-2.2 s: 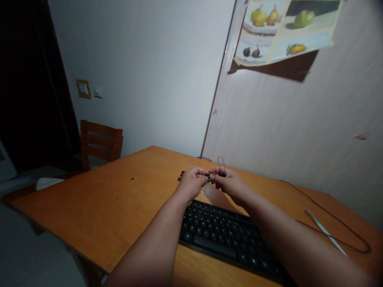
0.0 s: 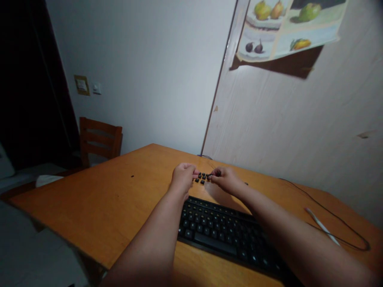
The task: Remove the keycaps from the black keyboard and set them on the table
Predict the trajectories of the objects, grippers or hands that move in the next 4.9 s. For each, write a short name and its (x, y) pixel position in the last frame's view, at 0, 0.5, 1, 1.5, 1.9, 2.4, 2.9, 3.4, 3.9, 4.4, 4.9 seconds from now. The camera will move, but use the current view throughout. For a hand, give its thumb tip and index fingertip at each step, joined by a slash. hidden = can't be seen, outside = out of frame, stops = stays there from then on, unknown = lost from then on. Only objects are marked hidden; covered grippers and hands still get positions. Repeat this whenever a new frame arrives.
wire keycap puller with black grip: (218, 172) hidden hidden hidden hidden hidden (229, 170) (236, 190) (227, 204) (222, 204) (226, 200)
left hand: (196, 169)/(196, 168) (192, 165)/(191, 166) (192, 166)/(192, 167) (192, 166)/(193, 167) (192, 166)/(193, 167) (193, 166)/(193, 168) (194, 166)/(194, 168) (198, 168)/(198, 170) (201, 170)/(201, 172) (204, 171)/(203, 173) (213, 179)/(211, 182)
right hand: (211, 178)/(212, 179) (210, 185)/(212, 184) (208, 184)/(210, 184) (216, 184)/(212, 183) (211, 185)/(210, 184) (208, 185)/(209, 186) (223, 169)/(218, 175) (224, 198)/(223, 202) (218, 212)/(215, 214) (213, 212)/(215, 218) (212, 205)/(219, 210)

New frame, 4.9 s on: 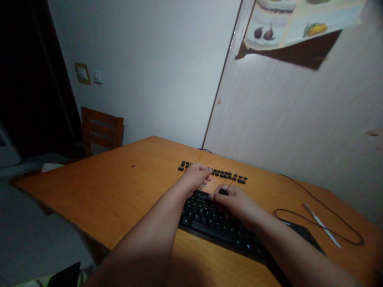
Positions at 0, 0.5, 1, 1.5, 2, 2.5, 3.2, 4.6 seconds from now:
wire keycap puller with black grip: (224, 191) (228, 189) (225, 190) (221, 191) (230, 184) (234, 180) (229, 193) (226, 171)
black keycap: hidden hidden hidden hidden (216, 196) (220, 185) (219, 183) hidden
left hand: (212, 171)/(210, 174) (215, 181)/(213, 185) (214, 184)/(213, 187) (212, 186)/(213, 188) (214, 185)/(215, 186) (219, 188)/(220, 183) (218, 188)/(219, 176) (200, 164)/(201, 164)
right hand: (210, 196)/(216, 200) (216, 193)/(220, 199) (213, 194)/(217, 198) (211, 199)/(212, 201) (219, 186)/(221, 193) (222, 177)/(222, 183) (220, 190)/(218, 185) (218, 170)/(218, 171)

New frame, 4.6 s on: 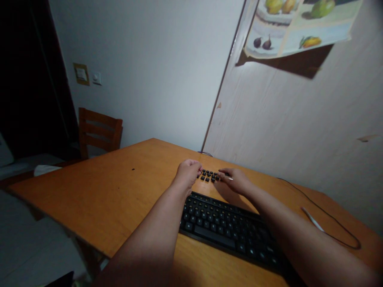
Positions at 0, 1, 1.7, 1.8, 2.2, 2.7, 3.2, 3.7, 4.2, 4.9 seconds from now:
wire keycap puller with black grip: (226, 175) (217, 177) (215, 177) (215, 177) (227, 167) (243, 187) (228, 194) (224, 196) (223, 198) (229, 195)
left hand: (201, 167)/(202, 168) (201, 167)/(201, 168) (201, 167)/(201, 168) (201, 167)/(201, 168) (200, 167)/(201, 168) (205, 170)/(205, 172) (209, 175)/(207, 176) (213, 177)/(211, 179) (218, 188)/(215, 192) (217, 191)/(215, 193)
right hand: (219, 174)/(218, 174) (218, 182)/(214, 177) (215, 182)/(212, 179) (214, 183)/(212, 178) (220, 168)/(219, 169) (231, 193)/(233, 195) (219, 200)/(221, 205) (218, 204)/(219, 210) (218, 206)/(220, 211) (220, 203)/(223, 205)

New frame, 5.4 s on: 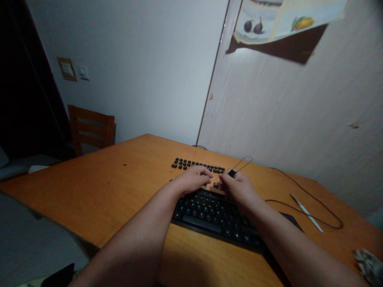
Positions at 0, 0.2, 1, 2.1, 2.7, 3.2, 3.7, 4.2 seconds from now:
wire keycap puller with black grip: (232, 173) (232, 173) (221, 184) (215, 176) (237, 185) (226, 193) (231, 187) (239, 181)
black keycap: (216, 185) (216, 183) (212, 178) (209, 174) stops
left hand: (210, 182)/(214, 180) (213, 184)/(217, 180) (211, 181)/(212, 170) (196, 161)/(196, 162) (204, 170)/(204, 171) (207, 174)/(207, 176) (209, 181)/(209, 183) (218, 190)/(221, 187)
right hand: (220, 175)/(223, 181) (219, 172)/(222, 179) (213, 183)/(212, 179) (212, 175)/(211, 173) (222, 189)/(225, 190) (215, 197)/(218, 203) (222, 192)/(222, 197) (225, 178)/(227, 185)

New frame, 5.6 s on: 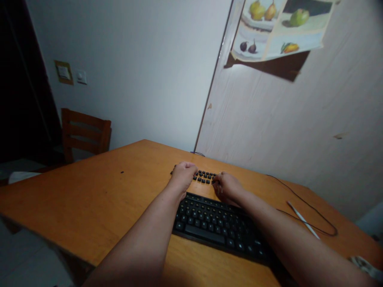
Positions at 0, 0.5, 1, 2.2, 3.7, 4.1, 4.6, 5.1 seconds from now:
wire keycap puller with black grip: (219, 186) (220, 179) (250, 192) (233, 204) (234, 205) (230, 185) (224, 184) (229, 180)
black keycap: hidden hidden hidden hidden (224, 198) (222, 185) (218, 184) (218, 183)
left hand: (198, 170)/(198, 169) (198, 170)/(198, 169) (208, 181)/(206, 181) (217, 194)/(217, 192) (221, 197)/(221, 186) (202, 171)/(201, 169) stops
right hand: (216, 185)/(214, 183) (217, 181)/(215, 179) (235, 192)/(236, 194) (223, 206)/(226, 212) (226, 201)/(223, 196) (224, 187)/(223, 186) (220, 185)/(218, 185) (223, 181)/(221, 180)

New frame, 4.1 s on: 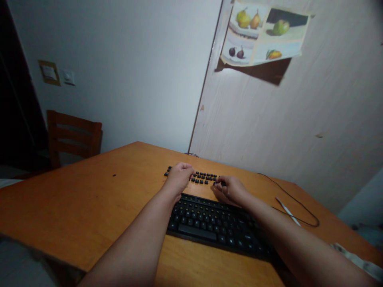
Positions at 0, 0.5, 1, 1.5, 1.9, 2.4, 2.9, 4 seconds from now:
wire keycap puller with black grip: (223, 184) (217, 184) (222, 180) (241, 195) (233, 202) (229, 203) (240, 191) (231, 193)
black keycap: hidden hidden hidden hidden hidden hidden (226, 206) (221, 188)
left hand: (195, 171)/(194, 169) (193, 170)/(193, 170) (193, 170)/(193, 170) (201, 178)/(201, 178) (206, 184)/(205, 184) (211, 192)/(210, 191) (215, 197)/(214, 196) (211, 187)/(208, 181)
right hand: (217, 186)/(216, 185) (213, 185)/(212, 185) (216, 180)/(214, 180) (227, 197)/(229, 200) (224, 206)/(224, 214) (219, 207)/(222, 215) (227, 197)/(229, 204) (222, 192)/(220, 188)

